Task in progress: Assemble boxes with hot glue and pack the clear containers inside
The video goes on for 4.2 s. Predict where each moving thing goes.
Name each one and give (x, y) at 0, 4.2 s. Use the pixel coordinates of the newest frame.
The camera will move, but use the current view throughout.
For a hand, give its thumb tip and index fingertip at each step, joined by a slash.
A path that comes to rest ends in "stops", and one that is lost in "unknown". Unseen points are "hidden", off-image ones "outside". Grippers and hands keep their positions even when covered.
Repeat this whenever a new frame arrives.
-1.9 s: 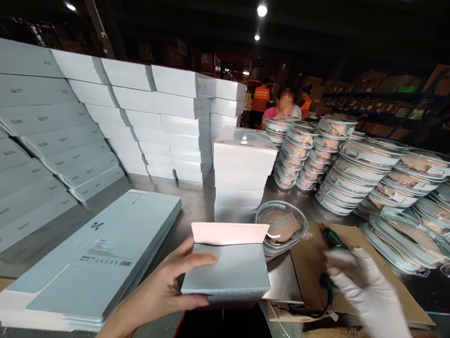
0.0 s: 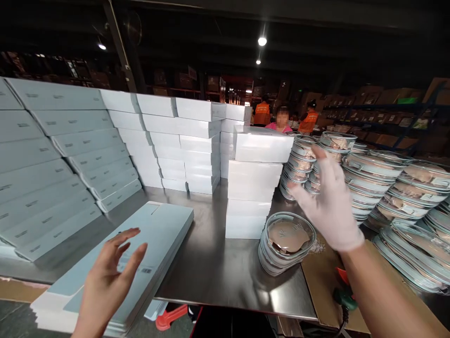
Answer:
green hot glue gun: (346, 293) (402, 292)
pale blue cardboard box: (130, 253) (250, 322)
left hand: (146, 243)/(139, 234) outside/(237, 305)
right hand: (285, 182)/(304, 149) (412, 328)/(348, 286)

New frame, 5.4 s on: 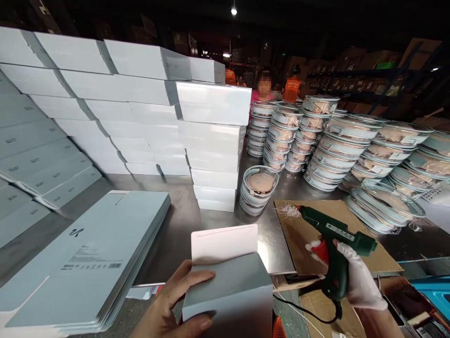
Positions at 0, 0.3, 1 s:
green hot glue gun: (336, 240) (332, 241) (325, 243)
pale blue cardboard box: (228, 286) (231, 289) (232, 305)
left hand: (206, 309)/(207, 273) (208, 313)/(209, 276) (207, 326)/(223, 288)
right hand: (334, 240)/(323, 243) (328, 253)/(331, 246) (252, 333)/(238, 287)

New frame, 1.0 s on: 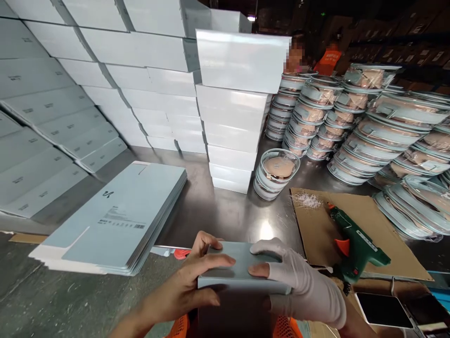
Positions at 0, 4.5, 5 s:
green hot glue gun: (356, 240) hidden (352, 250)
pale blue cardboard box: (243, 282) (274, 226) (268, 230)
left hand: (218, 296)/(234, 264) (260, 243)/(266, 216) (247, 239)/(255, 215)

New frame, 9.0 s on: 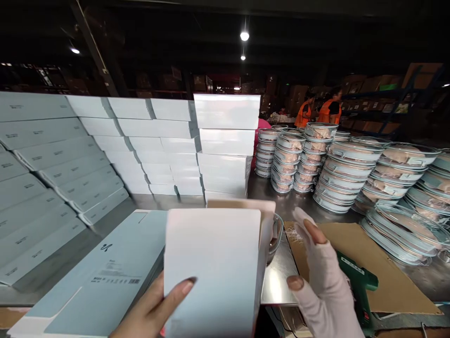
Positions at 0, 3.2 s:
pale blue cardboard box: (214, 268) (237, 317)
left hand: (190, 287)/(199, 264) outside/(217, 308)

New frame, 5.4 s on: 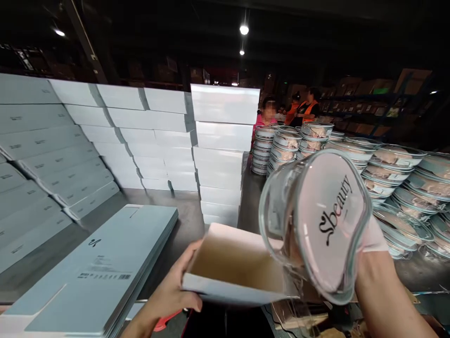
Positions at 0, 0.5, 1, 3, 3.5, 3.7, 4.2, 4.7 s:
green hot glue gun: hidden (310, 262) (310, 262) (262, 265) (317, 260) (339, 258) (302, 249) (301, 248)
pale blue cardboard box: (236, 268) (235, 264) (235, 259) (251, 246) (245, 254) (238, 259) (232, 257) (234, 261)
clear plastic container with blue rim: hidden (278, 233) (230, 241) hidden hidden hidden hidden hidden

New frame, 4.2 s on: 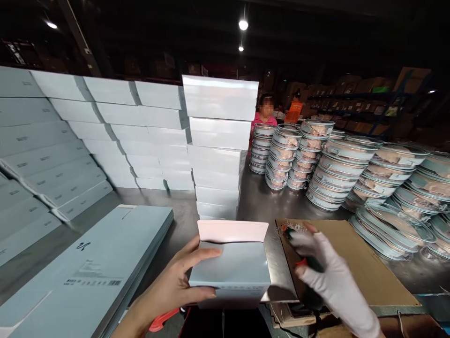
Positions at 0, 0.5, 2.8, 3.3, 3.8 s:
pale blue cardboard box: (220, 132) (220, 132) (214, 124) (207, 120) (207, 120)
pale blue cardboard box: (220, 98) (220, 98) (214, 102) (206, 99) (206, 99)
pale blue cardboard box: (229, 263) (231, 269) hidden hidden (283, 196)
stack of pale blue boxes: (217, 182) (217, 182) (212, 164) (208, 158) (208, 160)
left hand: (214, 291)/(219, 253) (213, 287)/(219, 270) (203, 180)/(196, 178) (233, 169)/(233, 160) (235, 162)/(237, 156)
right hand: (297, 270)/(301, 234) (253, 298)/(246, 260) unknown

